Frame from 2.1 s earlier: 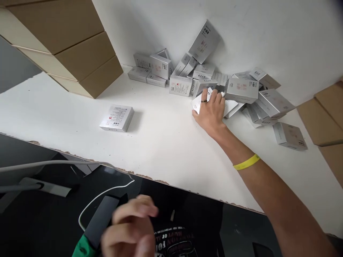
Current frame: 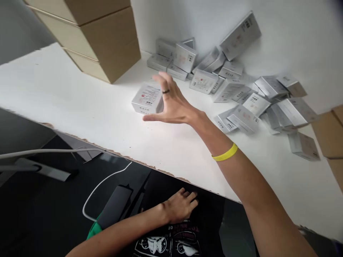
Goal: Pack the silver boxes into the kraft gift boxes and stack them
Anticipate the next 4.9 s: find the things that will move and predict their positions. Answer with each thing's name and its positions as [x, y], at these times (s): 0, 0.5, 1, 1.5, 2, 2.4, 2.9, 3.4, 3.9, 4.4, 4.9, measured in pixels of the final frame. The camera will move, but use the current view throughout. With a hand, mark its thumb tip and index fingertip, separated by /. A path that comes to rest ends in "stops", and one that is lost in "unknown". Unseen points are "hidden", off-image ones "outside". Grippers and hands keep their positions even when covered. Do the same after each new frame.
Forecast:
silver box: [225, 122] [225, 122] [226, 128] [262, 142] [243, 150] [158, 94] [162, 92] [156, 93] [141, 78] [149, 93] [149, 93]
silver box: [244, 119] [237, 119] [230, 119] [259, 120] [241, 154] [236, 163] [232, 159] [230, 158] [229, 158] [221, 154] [216, 151]
left hand: [192, 211]/[196, 201] [193, 215]/[193, 210] [190, 209]/[189, 207] [232, 209]/[232, 188] [218, 163]/[227, 124] [159, 113]/[160, 84] [161, 105]/[157, 93] [159, 108]/[152, 92] [144, 87]/[123, 74] [190, 119]/[170, 102] [220, 143]/[214, 137]

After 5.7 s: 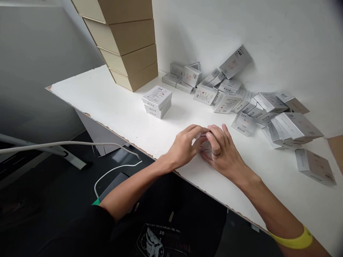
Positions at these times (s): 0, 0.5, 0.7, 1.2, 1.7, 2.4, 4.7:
silver box: [206, 145] [205, 133] [236, 109] [167, 69] [157, 91] stops
silver box: [244, 124] [244, 124] hidden hidden hidden [244, 123] [184, 128]
left hand: [204, 137]/[209, 133] [175, 166]/[176, 164] [175, 186]/[176, 185] [169, 192]/[171, 191] [168, 192]/[169, 191] [177, 194]/[178, 194] [175, 198]/[175, 197]
right hand: [205, 146]/[204, 135] [209, 143]/[197, 128] [205, 127]/[208, 109] [157, 92]/[152, 48] [200, 34]/[184, 59] [235, 128]/[253, 128] [205, 103]/[215, 100]

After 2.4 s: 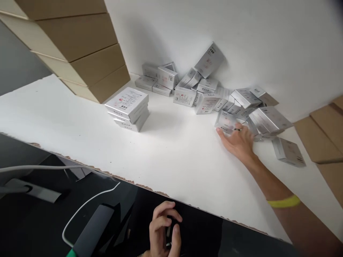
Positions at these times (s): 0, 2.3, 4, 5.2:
silver box: [227, 123] [168, 134] stops
silver box: [207, 104] [207, 104] hidden [167, 126]
silver box: [184, 96] [184, 96] [184, 96] [194, 120]
left hand: [170, 225]/[171, 226] [169, 224]/[170, 223] [168, 220]/[169, 218] [167, 220]/[168, 217]
right hand: [219, 130]/[235, 126] [185, 112]/[195, 105] unknown

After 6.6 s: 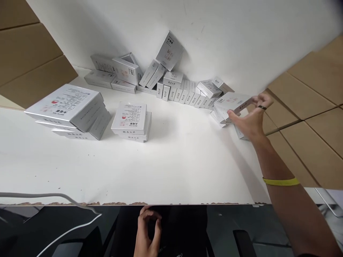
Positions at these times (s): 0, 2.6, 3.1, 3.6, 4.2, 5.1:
silver box: [234, 103] [134, 108] stops
kraft gift box: hidden outside outside [232, 173] [216, 166] [239, 172]

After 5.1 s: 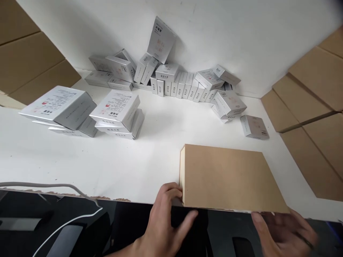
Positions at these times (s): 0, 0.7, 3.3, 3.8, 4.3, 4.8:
silver box: [118, 125] [118, 125] [118, 125] [118, 125] [118, 125] [121, 114]
silver box: [116, 119] [116, 119] [125, 116] [198, 169] [181, 165] [181, 165]
kraft gift box: [228, 178] [208, 166] [207, 162] [207, 162] [207, 162] [202, 165]
left hand: [186, 205]/[182, 197] [166, 186]/[162, 190] [138, 129]/[111, 114] [205, 179]/[206, 164] [203, 174]/[196, 147] [151, 134]/[110, 110]

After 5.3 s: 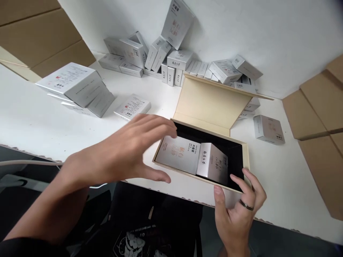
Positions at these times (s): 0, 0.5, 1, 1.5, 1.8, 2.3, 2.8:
silver box: [132, 108] [135, 109] [135, 110] [180, 156] [184, 150] [216, 166] [218, 168]
silver box: [213, 163] [211, 167] [212, 165] [220, 170] hidden hidden hidden
left hand: [168, 180]/[177, 142] [147, 122]/[130, 105] [141, 123]/[124, 106] [195, 187]/[207, 136] [178, 183]/[173, 130] [200, 188]/[207, 158] [203, 184]/[204, 156]
right hand: [214, 188]/[228, 178] [203, 183]/[204, 162] [199, 179]/[207, 157] [215, 183]/[232, 150] [178, 176]/[170, 135] [208, 186]/[207, 162] [209, 181]/[212, 171]

